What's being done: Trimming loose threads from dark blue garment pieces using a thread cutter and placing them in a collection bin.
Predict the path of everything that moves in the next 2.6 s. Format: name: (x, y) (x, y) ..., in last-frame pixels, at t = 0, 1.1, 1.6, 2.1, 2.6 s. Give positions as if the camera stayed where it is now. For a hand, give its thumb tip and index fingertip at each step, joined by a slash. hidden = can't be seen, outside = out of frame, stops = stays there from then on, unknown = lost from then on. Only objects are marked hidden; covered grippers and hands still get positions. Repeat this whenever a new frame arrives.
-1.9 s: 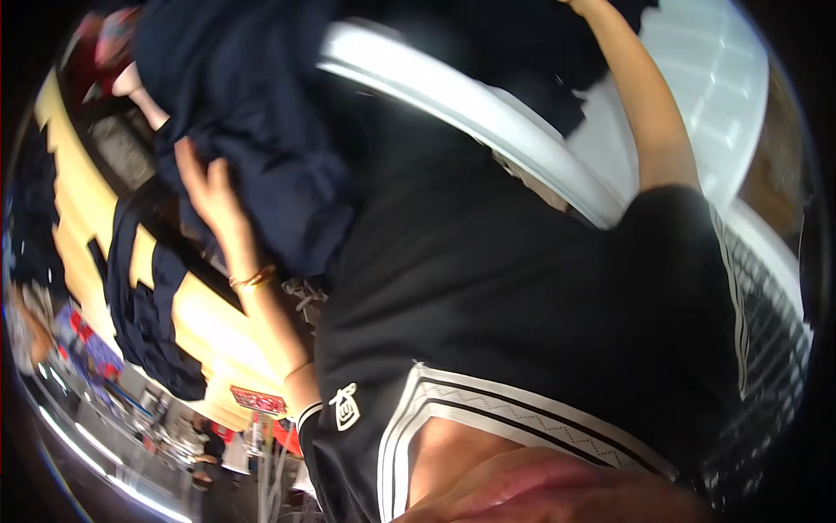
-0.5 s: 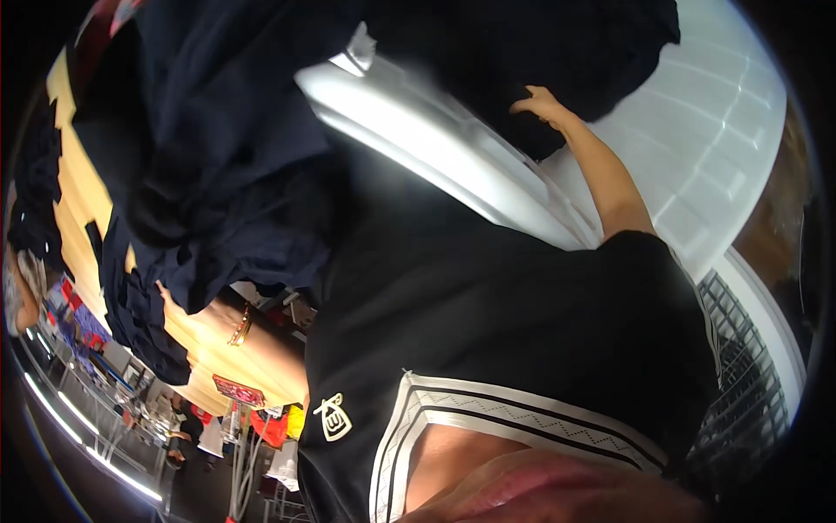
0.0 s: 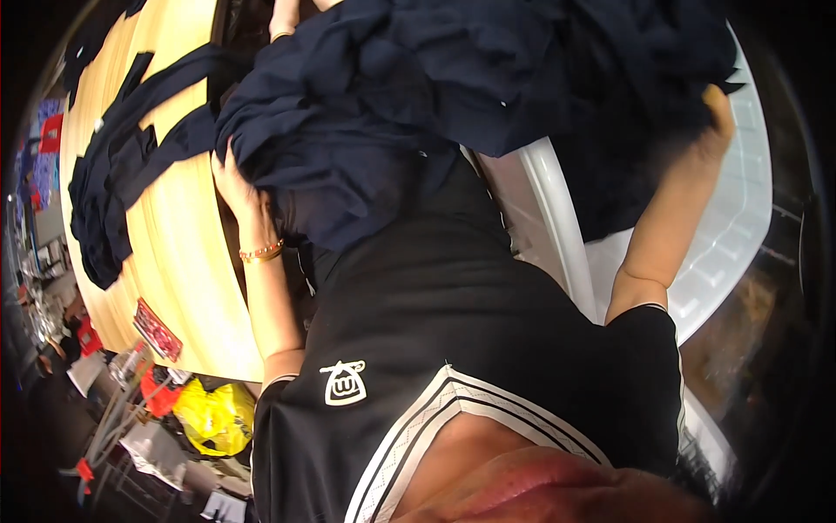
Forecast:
dark blue garment piece: (640, 85) (507, 74) (324, 134) (259, 120) (256, 188)
left hand: (227, 140)/(226, 132) (328, 151)/(322, 134) (223, 167)/(209, 162) (74, 165)/(71, 155) (133, 191)/(125, 188)
right hand: (699, 89)/(688, 45) outside (395, 114)/(383, 88) unknown

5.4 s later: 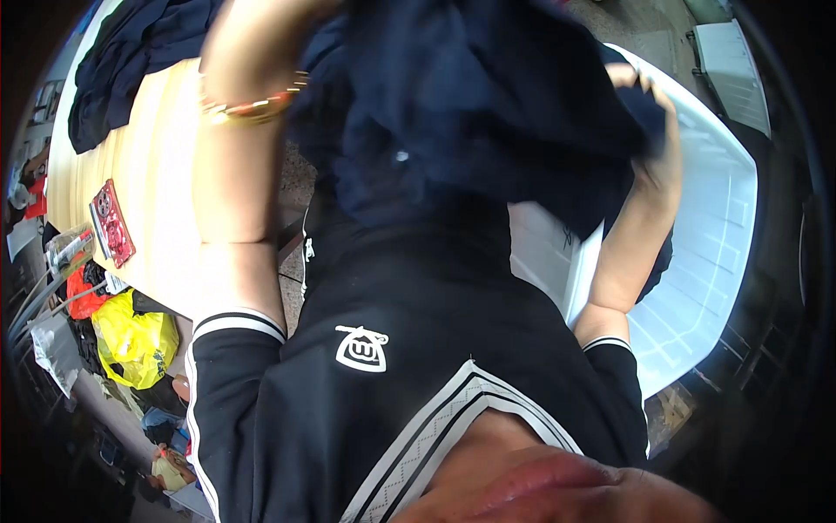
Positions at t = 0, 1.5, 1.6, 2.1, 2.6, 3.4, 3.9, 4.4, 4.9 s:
small black thread cutter: hidden (477, 46) (476, 46) (475, 47) (474, 51) (472, 58) (473, 56) (468, 71) (411, 88)
dark blue garment piece: (490, 98) (438, 81) (437, 81) (440, 86) (470, 88) (436, 96) (432, 97) (398, 106) (385, 95)
left hand: outside (425, 59)/(440, 40) (425, 59)/(440, 40) (432, 62)/(451, 45) (443, 76)/(453, 47) (411, 72)/(431, 55) (380, 80)/(387, 51) (299, 69)/(327, 47) (307, 46)/(351, 23)
right hand: (624, 86)/(603, 69) (470, 59)/(453, 13) (469, 59)/(453, 13) (471, 61)/(455, 26) (506, 26)/(518, 27) (469, 77)/(448, 27) (478, 84)/(451, 43) (477, 90)/(448, 44) (422, 111)/(381, 75)

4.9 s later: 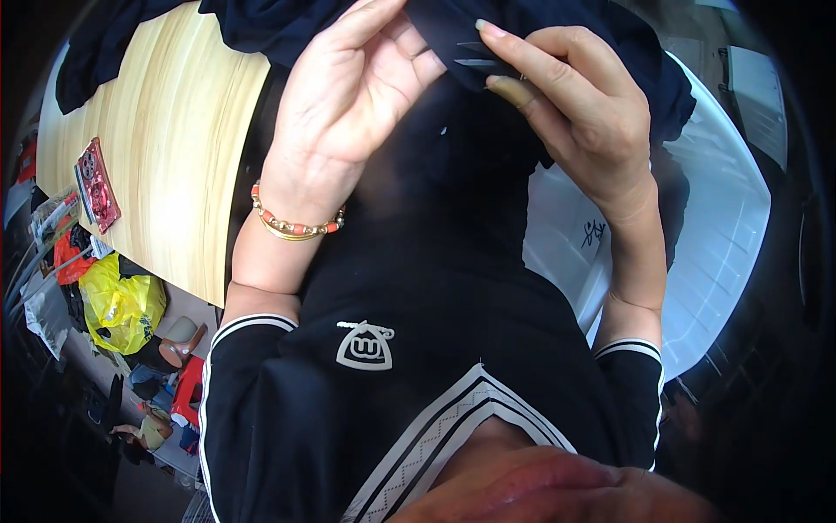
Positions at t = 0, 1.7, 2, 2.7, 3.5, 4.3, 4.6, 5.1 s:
small black thread cutter: (496, 60) hidden hidden hidden hidden (672, 72) hidden hidden
dark blue garment piece: (464, 59) hidden outside outside stops
dark blue garment piece: hidden hidden hidden (561, 85) (539, 135) (539, 167) (526, 137) (479, 104)
right hand: (497, 88)/(472, 36) (673, 14)/outside (695, 36)/(698, 13) (722, 49)/(720, 28) (701, 33)/(698, 10) (676, 24)/(671, 1) (628, 22)/outside (602, 47)/(602, 48)

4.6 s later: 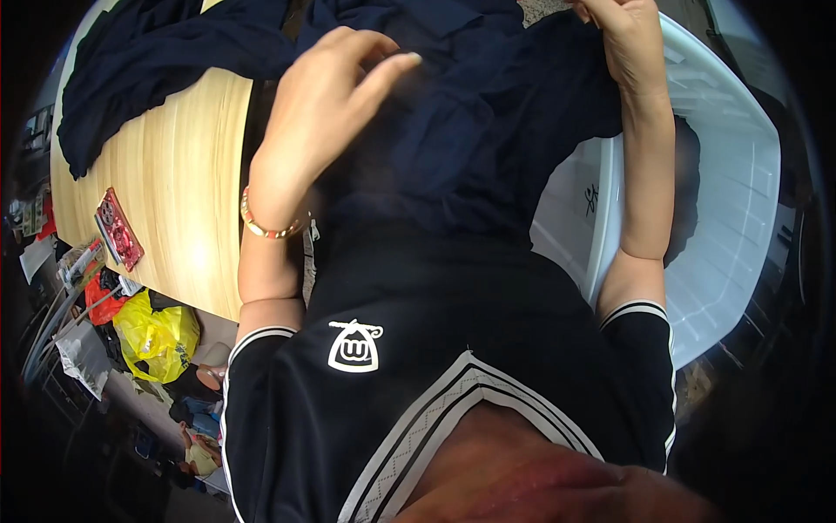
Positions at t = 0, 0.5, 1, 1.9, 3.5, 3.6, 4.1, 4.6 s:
small black thread cutter: hidden hidden hidden (656, 26) outside outside outside outside
dark blue garment piece: (490, 111) (424, 90) (464, 90) (376, 74) (424, 35) (440, 54) (453, 51) (486, 54)
left hand: (417, 69)/(397, 58) outside (355, 266)/(401, 229) unknown
right hand: outside (536, 2)/(540, 3) outside outside outside (476, 7)/outside (538, 3)/outside outside

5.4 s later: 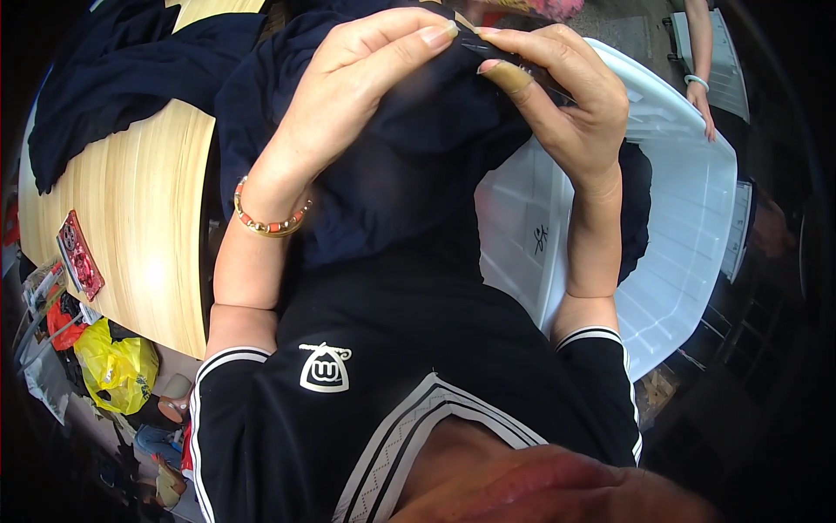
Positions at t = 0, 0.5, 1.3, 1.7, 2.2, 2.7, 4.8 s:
small black thread cutter: (496, 55) (489, 59) (478, 65) (476, 59) (532, 65) (513, 52) hidden
dark blue garment piece: (425, 118) (443, 113) (384, 139) (363, 153) (416, 134) (392, 132) (125, 88)
left hand: (420, 32)/(444, 38) (440, 46)/(462, 44) (425, 43)/(444, 44) (410, 64)/(446, 66) (422, 59)/(440, 51) (406, 48)/(417, 32) unknown
right hand: (485, 72)/(487, 31) (534, 49)/(541, 32) (467, 81)/(458, 38) (469, 79)/(458, 40) (493, 62)/(494, 40) (471, 65)/(479, 18) (606, 8)/outside

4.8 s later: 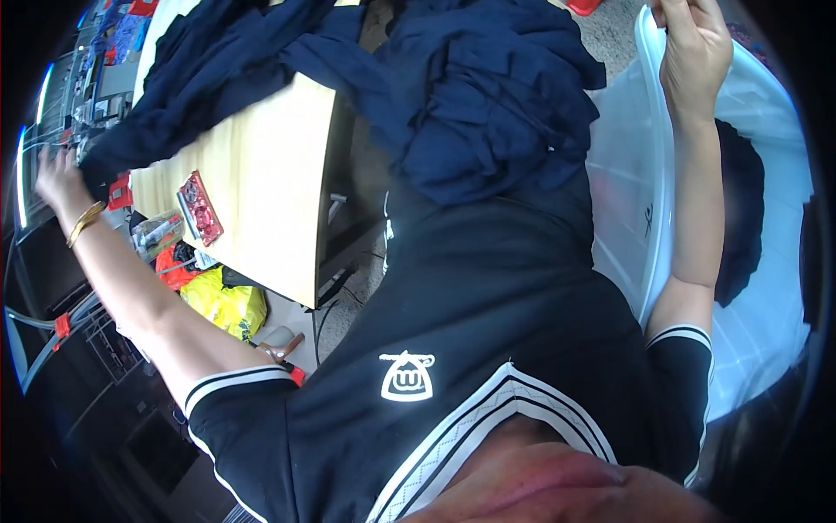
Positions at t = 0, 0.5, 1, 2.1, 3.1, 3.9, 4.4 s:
dark blue garment piece: (216, 85) (206, 70) stops
dark blue garment piece: hidden (469, 110) (469, 63) (561, 87) (460, 96) (466, 77) (504, 87)
left hand: (40, 174)/(41, 161) (410, 13)/outside outside (435, 41)/(456, 9) (320, 56)/(323, 46) (437, 163)/(447, 155) outside

